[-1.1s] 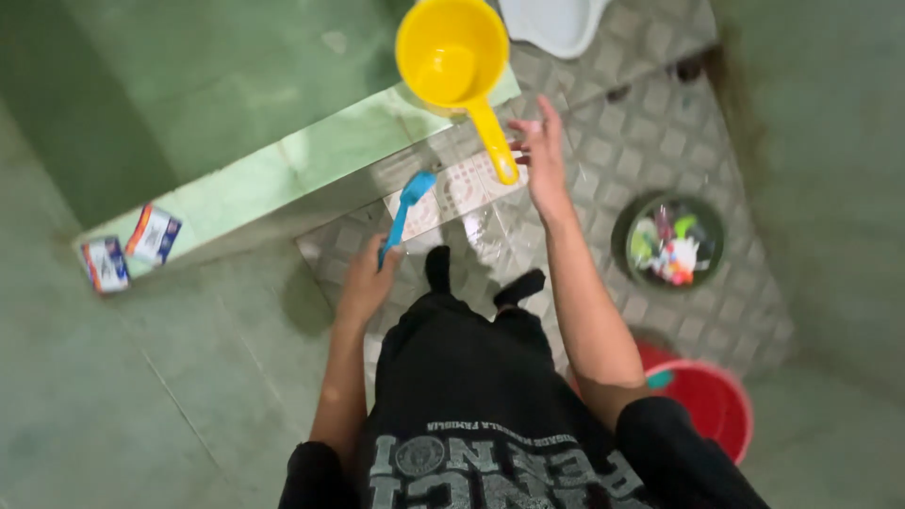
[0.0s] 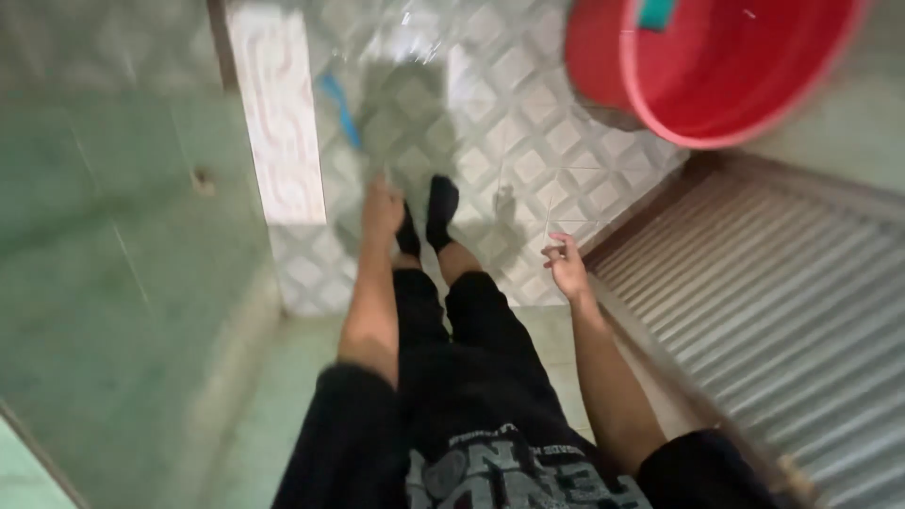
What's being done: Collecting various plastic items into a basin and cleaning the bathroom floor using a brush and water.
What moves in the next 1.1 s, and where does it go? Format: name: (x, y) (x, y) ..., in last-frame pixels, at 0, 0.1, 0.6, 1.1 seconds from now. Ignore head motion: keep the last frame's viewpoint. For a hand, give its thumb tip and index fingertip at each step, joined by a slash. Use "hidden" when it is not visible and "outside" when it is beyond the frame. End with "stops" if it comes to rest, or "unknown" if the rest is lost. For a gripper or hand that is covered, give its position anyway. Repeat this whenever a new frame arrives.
gray corrugated metal door: (771, 311) (771, 311) (745, 297) (628, 177)
left hand: (397, 187)/(384, 168) (429, 218)/(417, 196) (574, 352)/(588, 320) (520, 352)/(504, 315)
right hand: (550, 246)/(550, 234) (558, 263)/(557, 252) (686, 355)/(736, 376) (589, 342)/(606, 323)

